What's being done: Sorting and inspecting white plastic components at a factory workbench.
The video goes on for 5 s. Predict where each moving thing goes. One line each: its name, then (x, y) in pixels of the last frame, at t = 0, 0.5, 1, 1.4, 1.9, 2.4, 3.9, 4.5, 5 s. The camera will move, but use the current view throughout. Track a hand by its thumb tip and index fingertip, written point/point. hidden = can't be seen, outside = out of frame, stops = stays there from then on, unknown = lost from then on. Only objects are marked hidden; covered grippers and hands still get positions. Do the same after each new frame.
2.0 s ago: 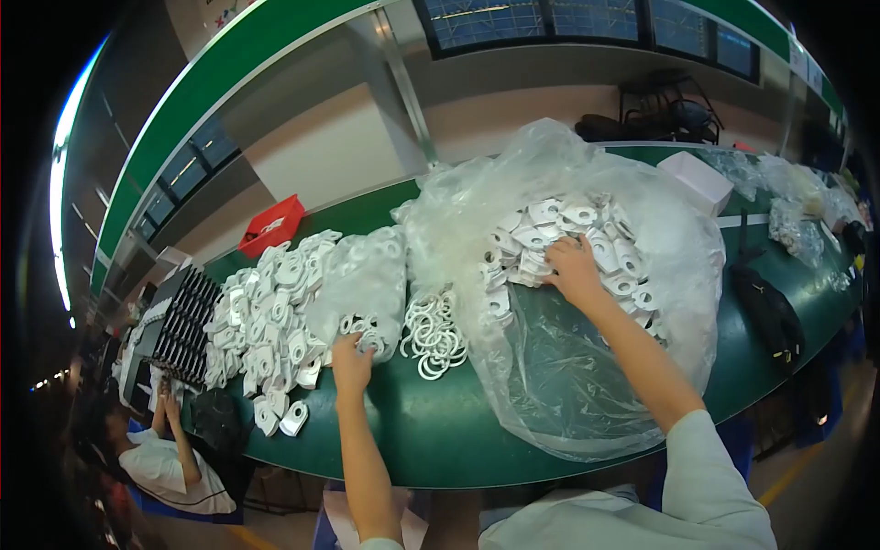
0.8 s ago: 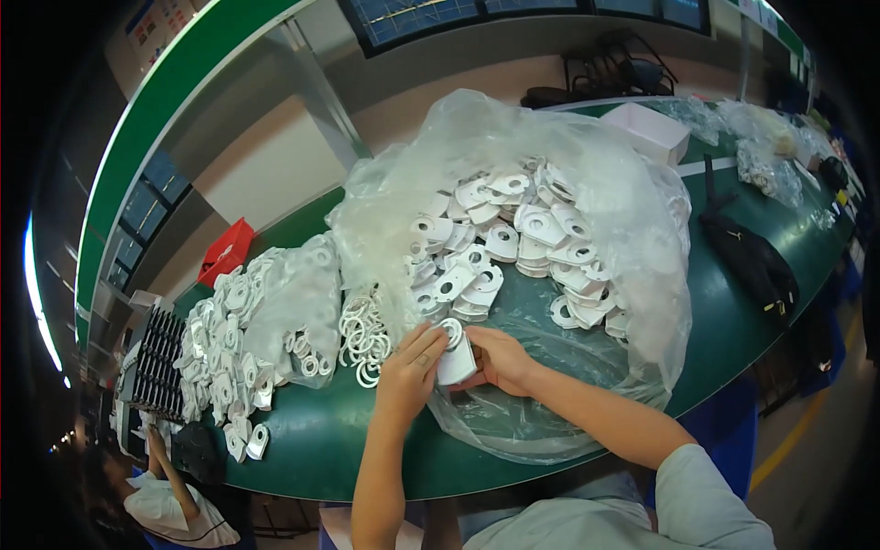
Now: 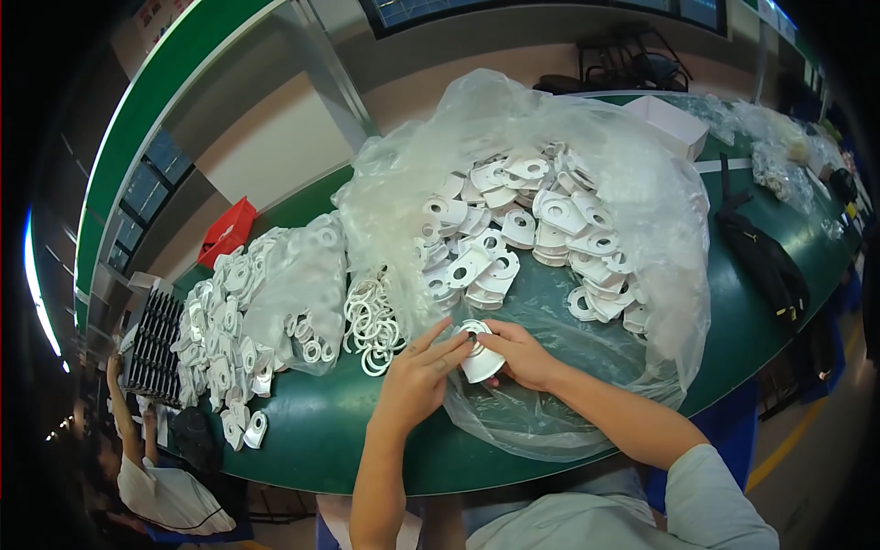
white C-shaped plastic ring: hidden hidden hidden (375, 362) (375, 362) (359, 386) (462, 340) stops
left hand: (440, 370)/(473, 346) (459, 358)/(462, 342) (449, 361)/(466, 343) (371, 369)/(366, 360) (364, 360)/(357, 354) (350, 388)/(342, 384) (429, 341)/(427, 336) (444, 347)/(441, 336) (445, 346)/(441, 331)
right hand: (479, 336)/(467, 339) (474, 351)/(459, 329) (472, 348)/(458, 334) (473, 347)/(460, 337) (470, 348)/(458, 338) (471, 347)/(458, 338) (469, 356)/(454, 338) stops

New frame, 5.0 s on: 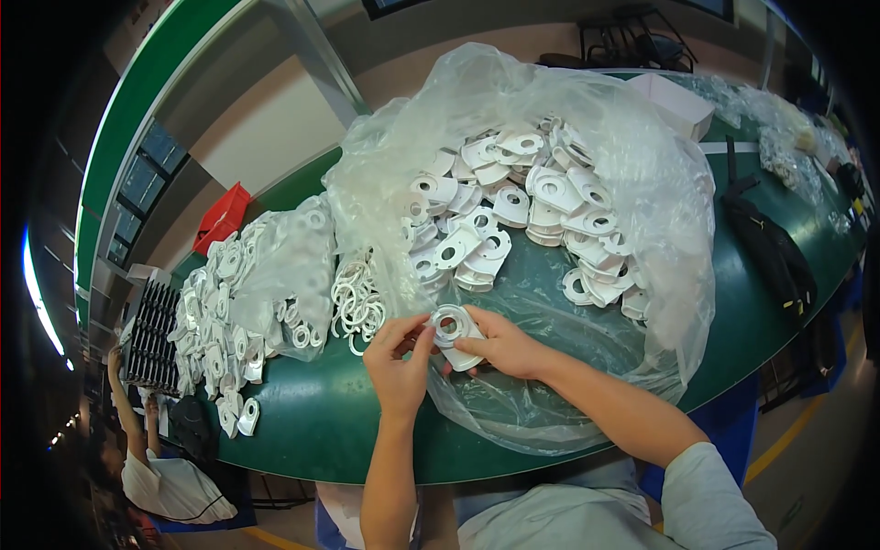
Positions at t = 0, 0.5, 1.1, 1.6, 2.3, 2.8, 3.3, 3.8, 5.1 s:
white plastic plate with round hole: (458, 338) (456, 340) (457, 344) (455, 342) (461, 341) (460, 362) (463, 343) (461, 360) hidden
small round plastic insert: (448, 324) (446, 328) (446, 332) (446, 331) (452, 329) (450, 354) (452, 333) hidden hidden
white C-shaped plastic ring: (447, 324) (445, 328) (446, 331) (445, 330) (451, 329) (450, 351) (452, 333) hidden hidden
left hand: (432, 331)/(428, 315) (426, 329)/(424, 316) (423, 330)/(424, 319) (427, 333)/(429, 325) (434, 338)/(433, 323) (436, 342)/(436, 333) (449, 343)/(444, 314) (447, 339)/(437, 332) (327, 344)/(317, 337)
right hand: (456, 343)/(440, 323) (464, 344)/(435, 323) (455, 346)/(439, 332) (453, 350)/(439, 328) (454, 327)/(446, 333) (451, 338)/(452, 358) (465, 311)/(450, 332) (461, 335)/(455, 338) (472, 257)/(464, 247)

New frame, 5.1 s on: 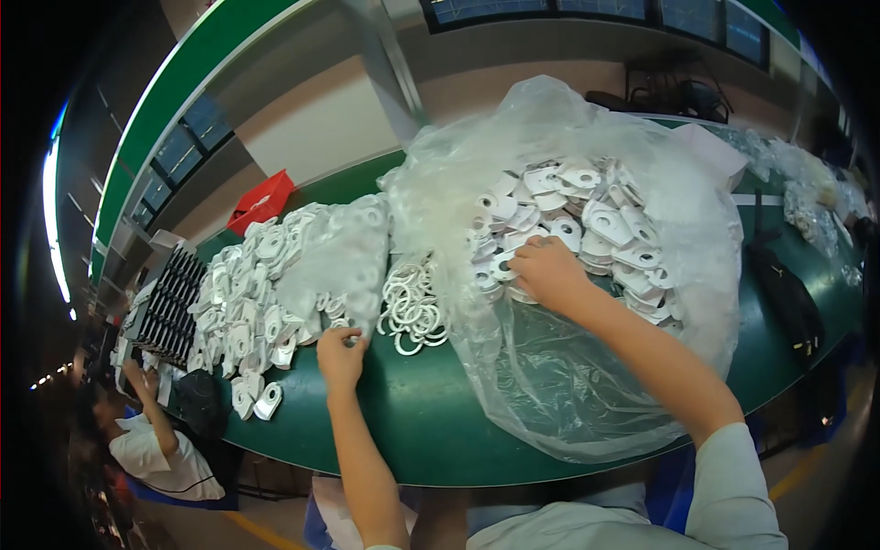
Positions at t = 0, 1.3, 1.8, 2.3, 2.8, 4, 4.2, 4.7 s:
white plastic plate with round hole: (509, 265) (507, 348) (508, 341) (505, 342) (504, 341) (504, 338) stops
small round plastic insert: (349, 338) hidden (503, 330) (500, 330) (498, 329) (497, 326) (499, 326) (503, 321)
white C-shaped plastic ring: hidden hidden hidden (399, 343) (393, 306) (490, 320) (496, 322) (502, 321)
left hand: (364, 340)/(354, 333) (490, 372)/(497, 351) (439, 352)/(450, 331) (397, 359)/(393, 351) (396, 304)/(398, 298) (475, 325)/(474, 310) (483, 329)/(479, 313) (492, 332)/(482, 318)
right hand: (525, 275)/(519, 265) (503, 347)/(510, 342) (517, 339)/(508, 332) (517, 338)/(507, 330) (515, 337)/(504, 330) (516, 336)/(506, 329) (516, 334)/(506, 328) (516, 331)/(508, 320)

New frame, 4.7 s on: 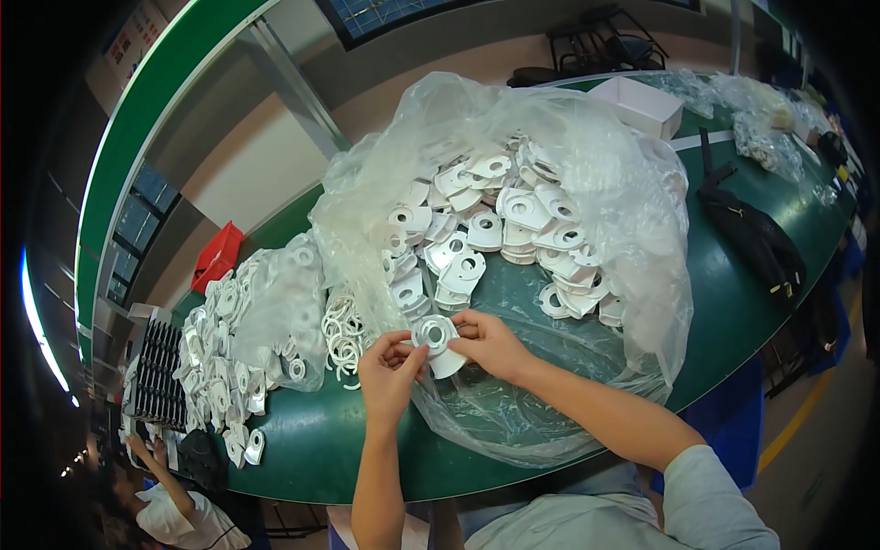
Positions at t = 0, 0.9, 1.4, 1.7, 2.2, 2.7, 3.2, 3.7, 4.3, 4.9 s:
white plastic plate with round hole: (440, 346) (446, 345) (447, 346) (448, 348) (454, 348) (452, 366) (452, 361) (448, 366) (191, 376) hidden
small round plastic insert: (435, 334) (438, 333) (438, 335) (440, 337) (448, 338) (443, 359) (442, 352) (433, 356) hidden hidden
white C-shaped plastic ring: (433, 334) (436, 333) (437, 333) (439, 337) (445, 338) (442, 356) (440, 352) (432, 355) hidden hidden
left hand: (425, 348)/(415, 335) (428, 348)/(422, 331) (421, 344)/(421, 331) (423, 345)/(424, 331) (430, 348)/(430, 333) (428, 352)/(429, 342) (447, 360)/(434, 334) (441, 347)/(428, 342) (198, 374)/(186, 373) (288, 376)/(286, 371)
right hand: (448, 342)/(441, 331) (447, 347)/(442, 327) (448, 336)/(440, 326) (450, 333)/(441, 336) (453, 328)/(451, 340) (444, 344)/(454, 350) (453, 329)/(451, 344) (448, 343)/(444, 352) (451, 338)/(442, 341) (471, 297)/(472, 269)

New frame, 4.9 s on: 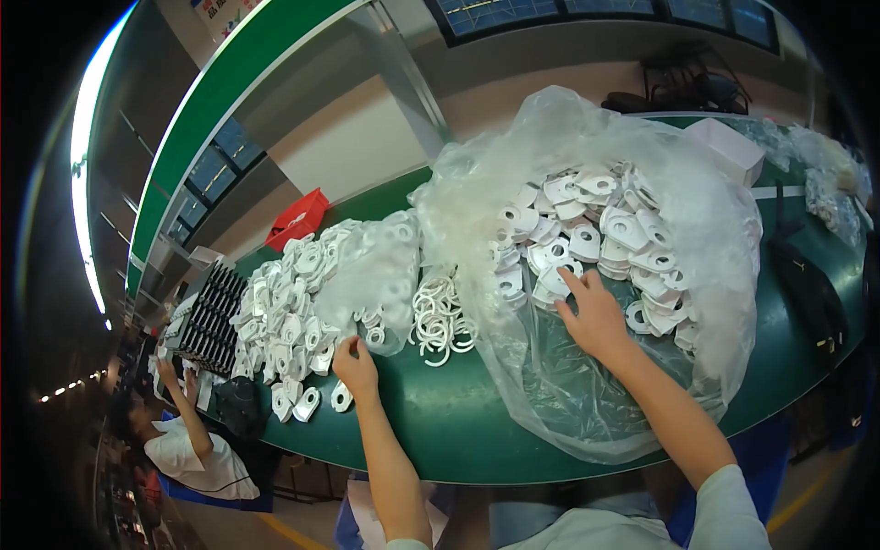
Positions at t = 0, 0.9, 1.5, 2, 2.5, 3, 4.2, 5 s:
white plastic plate with round hole: (560, 276) (568, 287) (590, 281) (581, 281) (551, 323) (552, 328) (554, 327) (539, 332)
small round plastic insert: hidden (372, 342) (370, 342) (356, 339) (542, 325) (541, 335) (543, 333) (529, 338)
white C-shaped plastic ring: hidden hidden hidden hidden hidden hidden (391, 307) (516, 344)
small stack of white plastic plates: (547, 294) (571, 295) (556, 300) stops
left hand: (359, 345)/(358, 339) (381, 339)/(375, 337) (380, 341)/(373, 340) (365, 334)/(357, 330) (528, 342)/(538, 324) (530, 363)/(542, 336) (386, 319)/(382, 318) (507, 326)/(508, 325)
right hand: (564, 301)/(568, 276) (571, 300)/(575, 272) (592, 277)/(584, 268) (591, 278)/(588, 275) (556, 322)/(547, 313) (563, 322)/(552, 316) (567, 322)/(555, 312) (551, 344)/(543, 320)

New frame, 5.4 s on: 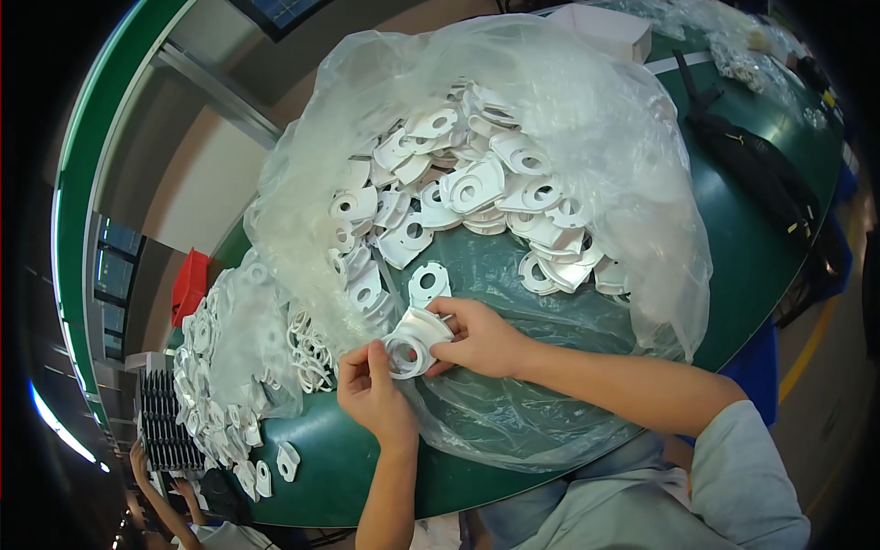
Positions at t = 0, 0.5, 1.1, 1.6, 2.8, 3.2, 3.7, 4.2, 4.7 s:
white plastic plate with round hole: (417, 342) (418, 341) (427, 339) (429, 334) (425, 340) (426, 344) (433, 337) (433, 331) (434, 329)
small round plastic insert: (406, 355) (406, 350) (415, 351) (417, 344) (413, 349) (415, 354) (420, 348) (421, 342) (420, 339)
white C-shaped plastic ring: (403, 356) (405, 353) (414, 352) (416, 344) (412, 351) (414, 356) (419, 348) (420, 342) (418, 339)
left hand: (376, 344)/(381, 350) (381, 344)/(380, 349) (396, 349)/(389, 347) (398, 346)/(394, 337) (393, 352)/(385, 346) (396, 354)/(388, 347) (395, 351)/(388, 335) (406, 358)/(402, 331) (421, 360)/(395, 321)

